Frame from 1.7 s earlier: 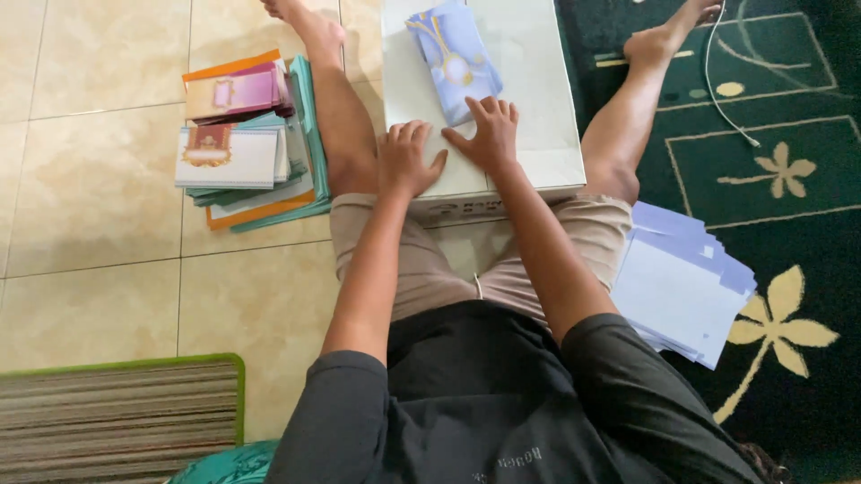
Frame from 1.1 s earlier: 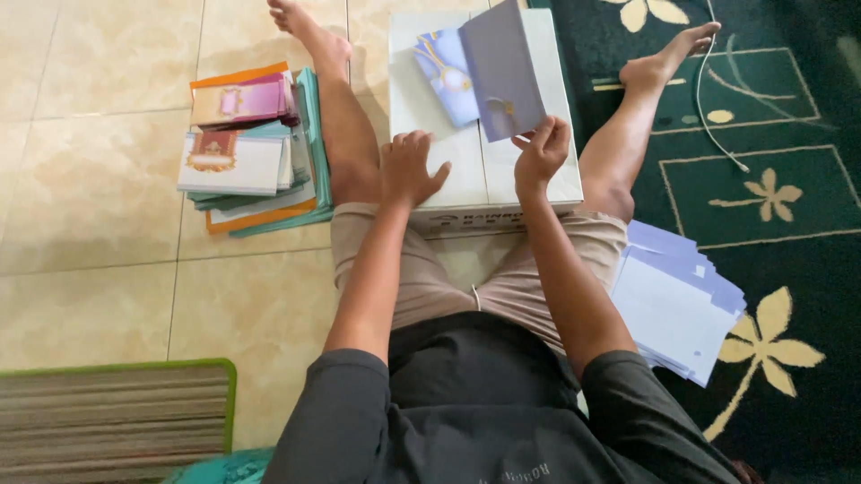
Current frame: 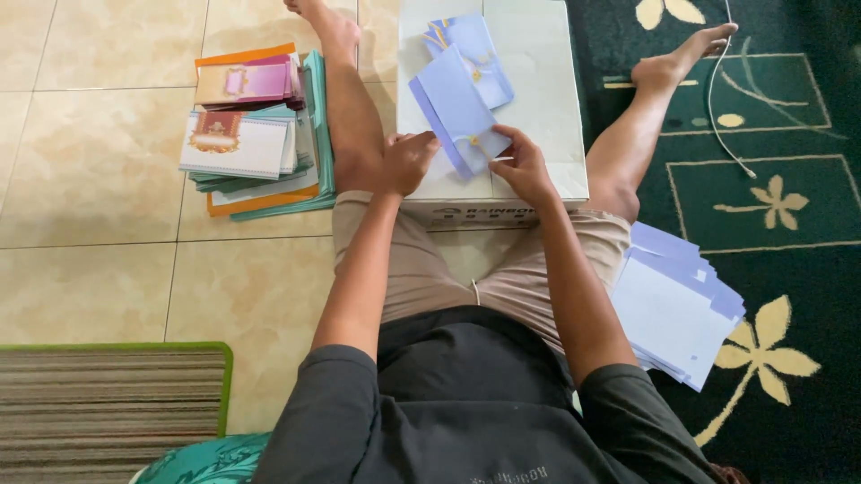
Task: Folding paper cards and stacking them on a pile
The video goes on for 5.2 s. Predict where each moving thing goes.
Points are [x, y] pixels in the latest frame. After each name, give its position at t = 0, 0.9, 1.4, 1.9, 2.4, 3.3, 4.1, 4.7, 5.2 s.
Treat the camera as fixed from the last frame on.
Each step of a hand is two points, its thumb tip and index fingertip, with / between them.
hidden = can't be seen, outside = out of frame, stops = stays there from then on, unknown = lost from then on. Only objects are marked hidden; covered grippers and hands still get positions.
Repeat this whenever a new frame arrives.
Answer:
lavender paper card with gold design: [459, 112] [463, 117] [481, 110] [509, 187] [509, 175] [494, 178] [489, 178] [497, 170] [502, 176]
left hand: [439, 140]/[439, 152] [457, 160]/[458, 165] [440, 150]/[443, 134] [479, 199]/[467, 124] [465, 187]/[470, 153] [449, 180]/[464, 149] [452, 173]/[455, 145] [459, 173]/[463, 146] [458, 163]/[457, 139]
right hand: [490, 167]/[495, 127] [471, 172]/[492, 129] [532, 144]/[533, 141] [486, 238]/[491, 241] [491, 218]/[475, 209] [480, 206]/[500, 171] [481, 184]/[515, 157] [508, 166]/[536, 141] [510, 172]/[538, 147]

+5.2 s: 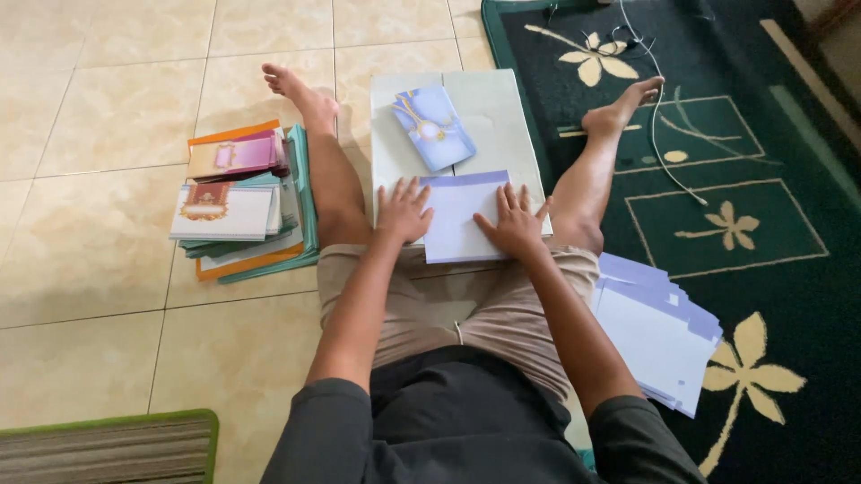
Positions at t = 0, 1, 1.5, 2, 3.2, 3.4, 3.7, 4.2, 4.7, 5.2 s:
lavender paper card with gold design: [467, 216] [643, 318] stops
lavender paper card with gold design: [436, 128] [436, 128] [436, 128] [435, 114] [453, 198] [454, 204] [457, 193] [468, 214] stops
left hand: [430, 210]/[427, 189] [430, 209]/[423, 187] [431, 210]/[423, 187] [427, 208]/[417, 183] [417, 201]/[410, 172] [417, 196]/[405, 171] [424, 208]/[398, 166] [443, 241]/[447, 210] [446, 238]/[444, 212] [485, 245]/[484, 218]
right hand: [477, 213]/[500, 190] [657, 327]/[698, 325] [463, 178]/[467, 153] [463, 149]/[454, 147] [507, 166]/[495, 167] [487, 178]/[505, 157] [490, 186]/[493, 182] [438, 232]/[448, 207] [446, 229]/[462, 207] [483, 218]/[497, 197]

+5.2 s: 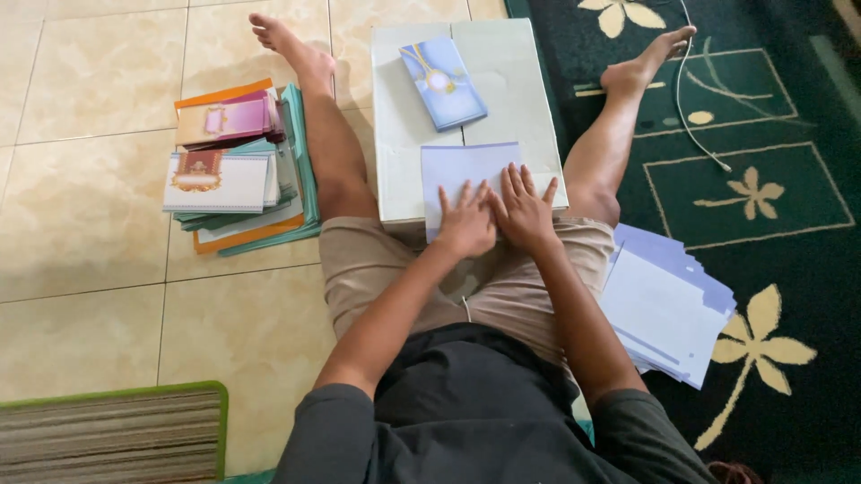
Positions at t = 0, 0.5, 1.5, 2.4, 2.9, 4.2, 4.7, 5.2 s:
lavender paper card with gold design: [472, 191] [469, 193] [671, 278] [657, 303] stops
lavender paper card with gold design: [444, 83] [444, 83] [444, 83] [444, 83] [448, 91] [443, 158] [444, 166] [459, 174]
left hand: [491, 222]/[490, 193] [436, 193]/[429, 166] [447, 189]/[437, 165] [445, 188]/[431, 166] [443, 192]/[429, 164] [422, 177]/[405, 143] [428, 171]/[407, 135] [423, 174]/[385, 133]
right hand: [490, 194]/[504, 172] [482, 202]/[501, 174] [680, 319]/[693, 308] [448, 149]/[451, 110] [470, 124]/[467, 127] [449, 199]/[460, 148] [454, 191]/[459, 167] [494, 152]/[490, 144]

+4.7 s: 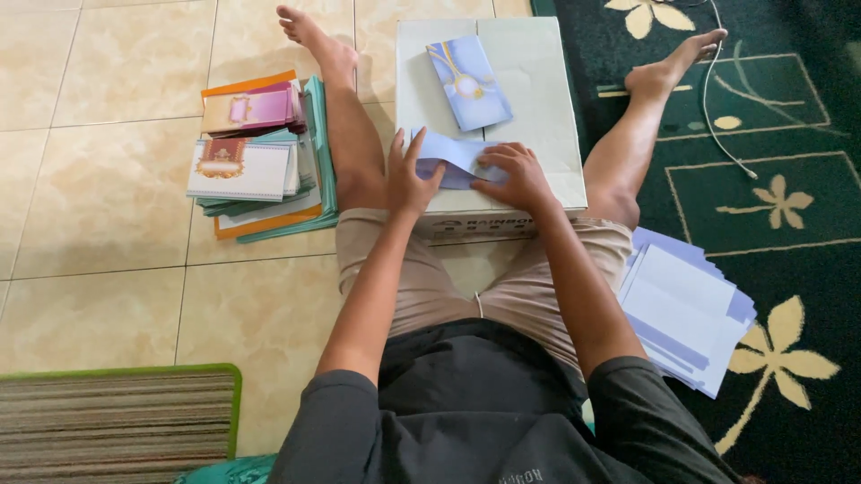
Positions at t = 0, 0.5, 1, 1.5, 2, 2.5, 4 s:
lavender paper card with gold design: [461, 160] [476, 168] [469, 171] [466, 175] [464, 174] [466, 199] [491, 210]
left hand: [444, 165]/[424, 128] [439, 168]/[403, 126] [477, 201]/[462, 162] [467, 198]/[460, 164] [472, 191]/[462, 164] [454, 186]/[433, 152] [495, 210]/[488, 182]
right hand: [470, 186]/[476, 162] [512, 147]/[509, 138] [498, 164]/[513, 135] [479, 181]/[499, 160] [479, 182]/[499, 159] [473, 230]/[500, 196] [497, 183]/[505, 156]

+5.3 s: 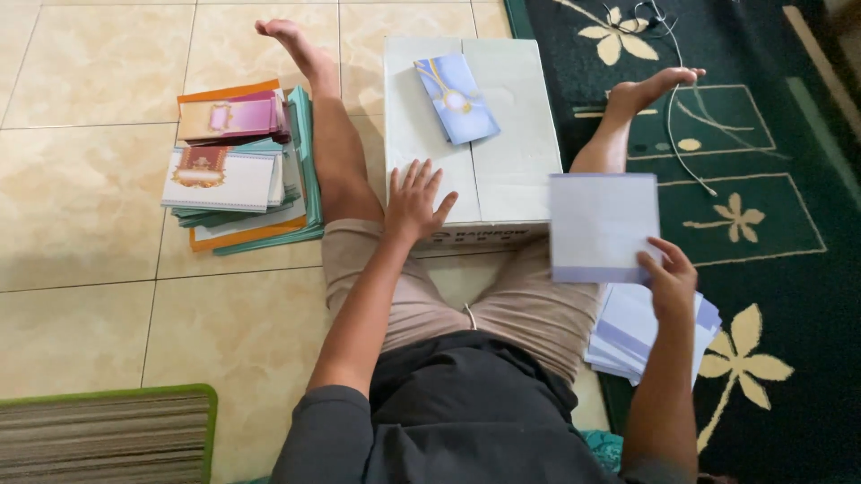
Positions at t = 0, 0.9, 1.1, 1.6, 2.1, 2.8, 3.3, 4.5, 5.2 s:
lavender paper card with gold design: [604, 227] [654, 314] stops
lavender paper card with gold design: [456, 98] [456, 98] [456, 98] [465, 92] [459, 133] [435, 156] [435, 164] [455, 200] [467, 196]
left hand: [456, 195]/[440, 172] [463, 206]/[443, 175] [461, 206]/[441, 175] [459, 203]/[440, 175] [441, 178]/[425, 165] [442, 196]/[434, 180] [439, 199]/[438, 184] [442, 188]/[429, 164] [445, 190]/[435, 163]
right hand: [638, 255]/[652, 236] [576, 207]/[583, 193] [488, 161]/[496, 131] [474, 142]/[471, 141] [513, 139]/[499, 152] [451, 194]/[462, 173] [451, 196]/[466, 167] [473, 172]/[470, 174] [447, 216]/[463, 192]

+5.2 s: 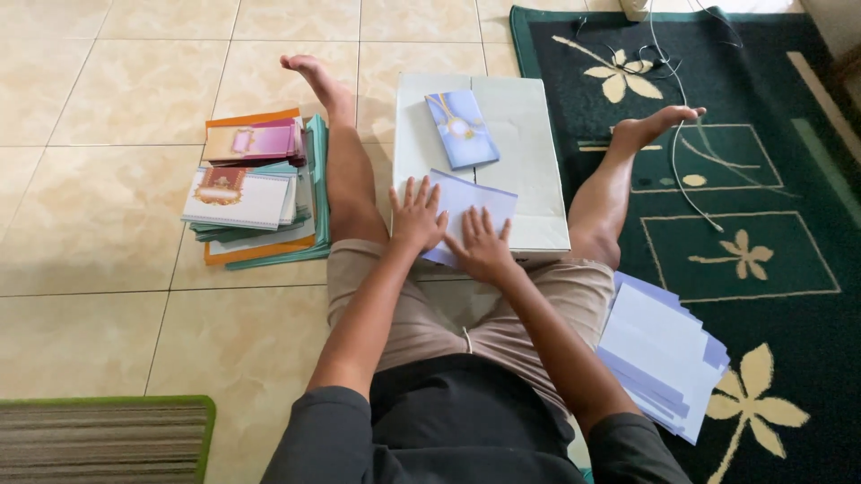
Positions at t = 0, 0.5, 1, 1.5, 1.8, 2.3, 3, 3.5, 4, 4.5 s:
lavender paper card with gold design: [467, 219] [459, 225] [473, 230] [465, 231] [467, 231] [474, 237] [632, 312] [655, 341] stops
left hand: [446, 213]/[437, 188] [469, 253]/[469, 224] [439, 216]/[436, 191] [441, 221]/[434, 195] [466, 228]/[459, 202] [440, 206]/[423, 183] stops
right hand: [446, 238]/[463, 216] [451, 216]/[464, 194] [438, 243]/[454, 212] [467, 214]/[480, 190] [473, 214]/[482, 189] [492, 235]/[522, 211] [662, 326]/[691, 307] [695, 359]/[726, 356] [524, 162]/[543, 136] [476, 173]/[489, 136]

